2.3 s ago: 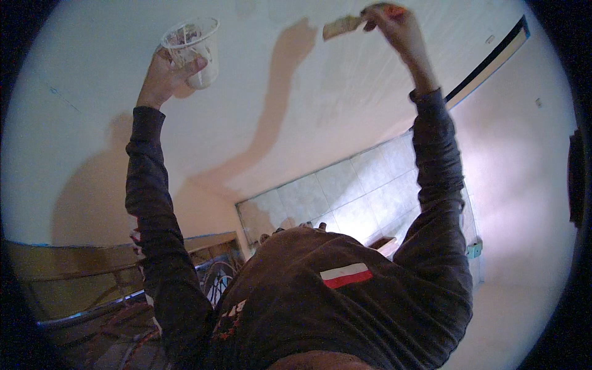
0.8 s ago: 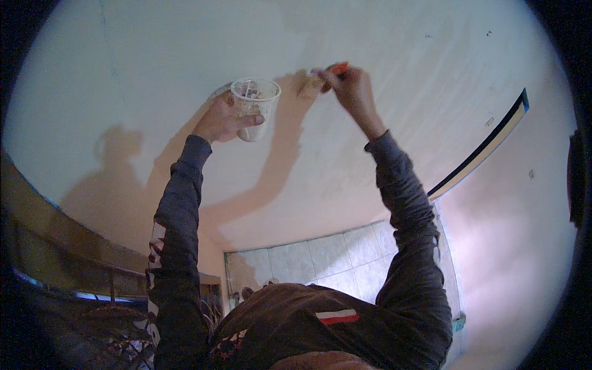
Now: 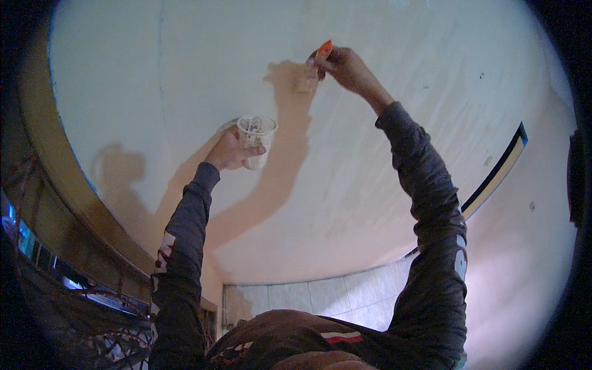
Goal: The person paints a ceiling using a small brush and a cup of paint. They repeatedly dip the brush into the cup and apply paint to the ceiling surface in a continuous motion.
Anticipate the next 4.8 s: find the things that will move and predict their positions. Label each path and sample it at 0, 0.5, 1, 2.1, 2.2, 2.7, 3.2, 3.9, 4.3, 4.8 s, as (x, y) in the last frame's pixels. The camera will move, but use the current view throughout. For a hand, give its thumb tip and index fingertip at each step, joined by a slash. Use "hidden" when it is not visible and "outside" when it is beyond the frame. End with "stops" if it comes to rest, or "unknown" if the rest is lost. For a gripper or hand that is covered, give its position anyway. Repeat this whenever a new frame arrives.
clear plastic paint cup: (256, 141) (256, 143) (259, 145) (261, 141) (263, 141) (263, 137) (248, 184) (249, 215) (260, 274) (251, 280)
paintbrush with orange handle: (314, 66) (326, 23) (310, 4) (254, 57) (265, 39) (249, 63) (237, 133) (264, 69) (254, 122) (294, 34)
left hand: (261, 151)/(258, 130) (262, 153)/(260, 133) (266, 153)/(261, 131) (267, 155)/(264, 132) (268, 156)/(265, 132) (269, 152)/(262, 129) (257, 199)/(248, 180) (261, 233)/(247, 209) (268, 291)/(254, 264) (261, 296)/(244, 271)
right hand: (311, 58)/(312, 62) (325, 15)/(325, 24) outside (247, 53)/(251, 54) (262, 26)/(266, 31) (246, 57)/(248, 63) (235, 134)/(237, 131) (256, 68)/(265, 72) (252, 120)/(257, 119) (299, 31)/(302, 34)

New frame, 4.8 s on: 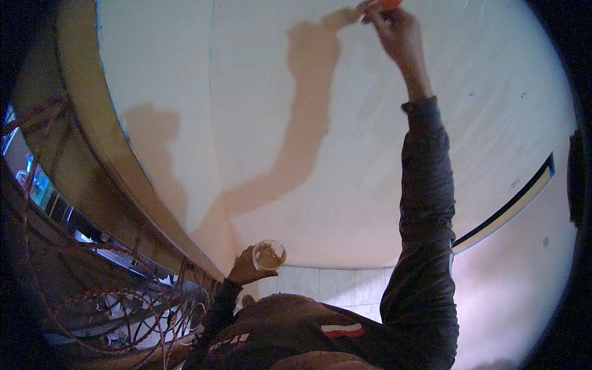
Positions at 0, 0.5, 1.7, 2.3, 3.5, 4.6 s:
clear plastic paint cup: (269, 256) (271, 257) (268, 255) (269, 249) (274, 255) (267, 241)
paintbrush with orange handle: (361, 12) outside (346, 49) (356, 29) (368, 70) (364, 135)
left hand: (276, 274)/(264, 246) (278, 275)/(267, 248) (274, 273)/(263, 246) (278, 268)/(265, 239) (282, 274)/(270, 245) (278, 260)/(271, 234)
right hand: (367, 10)/(368, 14) outside (344, 65)/(341, 49) (361, 23)/(363, 24) (372, 68)/(371, 69) (365, 132)/(363, 133)

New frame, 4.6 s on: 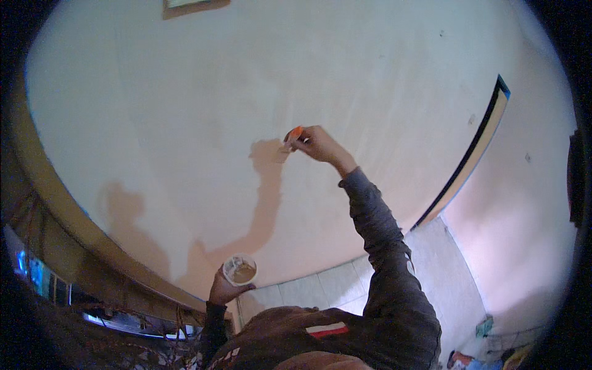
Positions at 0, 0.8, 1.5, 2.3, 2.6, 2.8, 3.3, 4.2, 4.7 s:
clear plastic paint cup: (240, 271) (222, 245) (225, 170) (225, 172) (225, 171) (225, 171) (219, 172) (225, 171) (228, 171)
paintbrush with orange handle: (290, 142) (283, 167) (391, 95) (414, 92) (386, 147) (339, 216) (335, 285) (308, 204) (306, 215)
left hand: (255, 285)/(241, 264) (231, 262)/(227, 239) (233, 187)/(223, 163) (234, 191)/(225, 165) (233, 190)/(226, 168) (231, 188)/(227, 170) (228, 184)/(221, 167) (231, 184)/(227, 162) (235, 184)/(233, 163)
right hand: (289, 140)/(289, 141) (284, 168)/(284, 166) (401, 98)/(393, 99) (424, 98)/(421, 96) (387, 152)/(386, 147) (346, 219)/(340, 217) (340, 286)/(336, 284) (311, 199)/(307, 202) (335, 142)/(325, 144)

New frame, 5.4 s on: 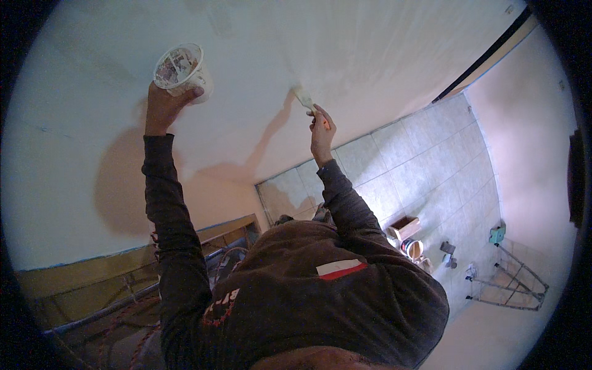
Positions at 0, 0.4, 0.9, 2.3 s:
clear plastic paint cup: (184, 73) (184, 71) (187, 73) (206, 50)
paintbrush with orange handle: (313, 108) (298, 56) (315, 81) (296, 94)
left hand: (200, 88)/(187, 67) (201, 86)/(187, 63) (197, 84)/(187, 58) (222, 70)/(203, 40)
right hand: (317, 112)/(312, 106) (303, 52)/(294, 56) (317, 79)/(313, 78) (300, 94)/(297, 90)

